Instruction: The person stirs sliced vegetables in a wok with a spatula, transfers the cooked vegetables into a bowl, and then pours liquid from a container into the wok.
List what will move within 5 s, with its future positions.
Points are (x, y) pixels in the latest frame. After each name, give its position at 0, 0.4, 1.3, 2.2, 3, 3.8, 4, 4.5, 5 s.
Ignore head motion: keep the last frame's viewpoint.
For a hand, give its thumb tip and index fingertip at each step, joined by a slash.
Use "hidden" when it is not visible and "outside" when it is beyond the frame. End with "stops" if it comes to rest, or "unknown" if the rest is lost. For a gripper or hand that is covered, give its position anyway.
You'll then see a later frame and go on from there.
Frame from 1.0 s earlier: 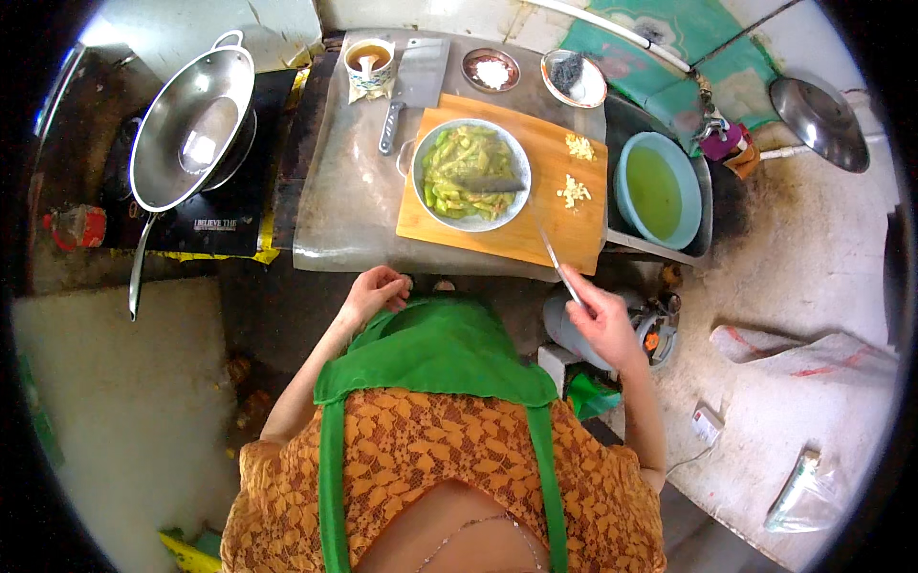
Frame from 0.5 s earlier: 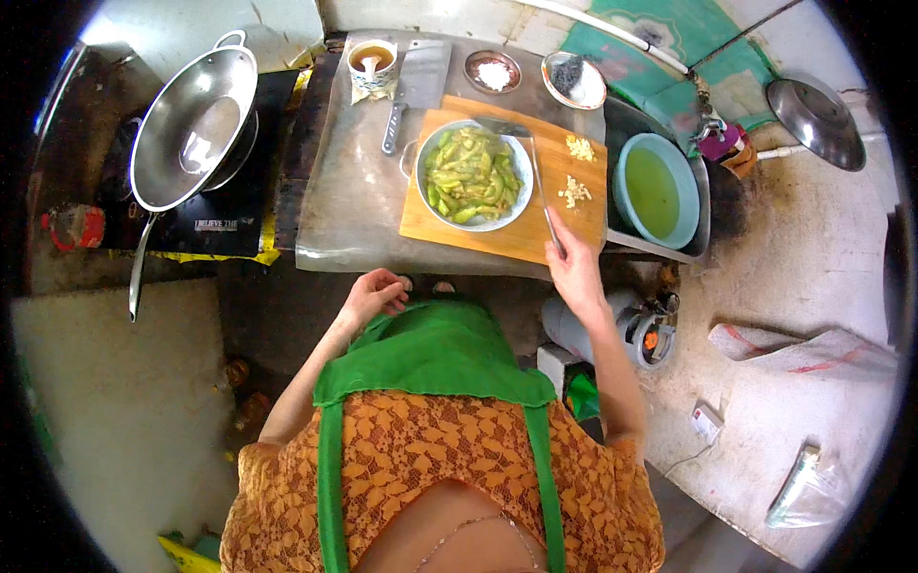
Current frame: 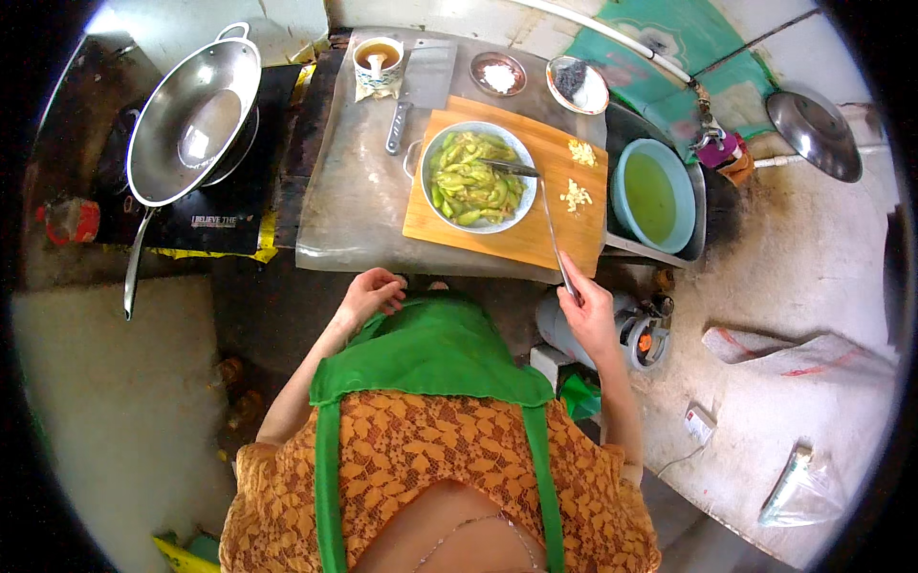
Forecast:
metal spatula: (546, 211) (559, 210) (196, 125) (185, 111) (220, 131) (220, 131) (220, 131) hidden hidden
white bowl of cooked green vegetables: (478, 176) (478, 176) (478, 176) (478, 176) (478, 176) (516, 249) (559, 343) (597, 470) (637, 506)
left hand: (396, 281)/(400, 284) (387, 279)/(392, 281) (312, 324)/(318, 326) (292, 313)/(298, 313) (371, 209)/(376, 209) (481, 207)/(485, 201) (544, 297)/(542, 288) (613, 438)/(610, 419) (655, 484)/(646, 480)
right hand: (567, 290)/(572, 252) (566, 291)/(568, 253) (219, 99)/(222, 103) (217, 101)/(219, 104) (453, 205)/(455, 202) (551, 297)/(553, 278) (576, 387)/(580, 369) (591, 504)/(595, 491) (620, 531)/(622, 520)

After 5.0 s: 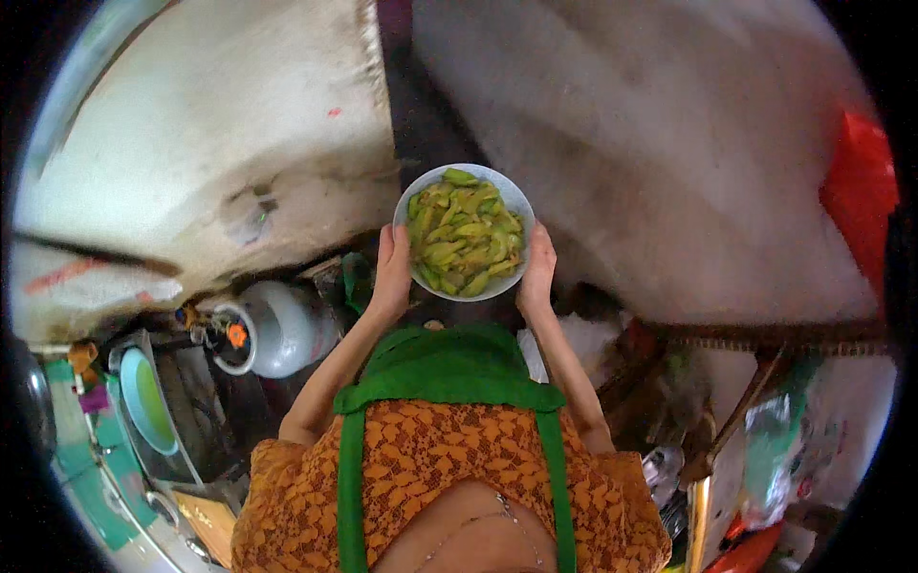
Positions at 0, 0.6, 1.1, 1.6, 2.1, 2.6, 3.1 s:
white bowl of cooked green vegetables: (463, 232) (459, 83) (393, 17) outside outside outside outside
left hand: (398, 224)/(410, 221) (408, 80)/(413, 88) (353, 14)/(355, 23) outside/(320, 8) outside outside outside
right hand: (538, 226)/(520, 214) (479, 115)/(465, 105) (428, 23)/(418, 33) (401, 6)/(397, 11) (412, 0)/(413, 4) outside outside

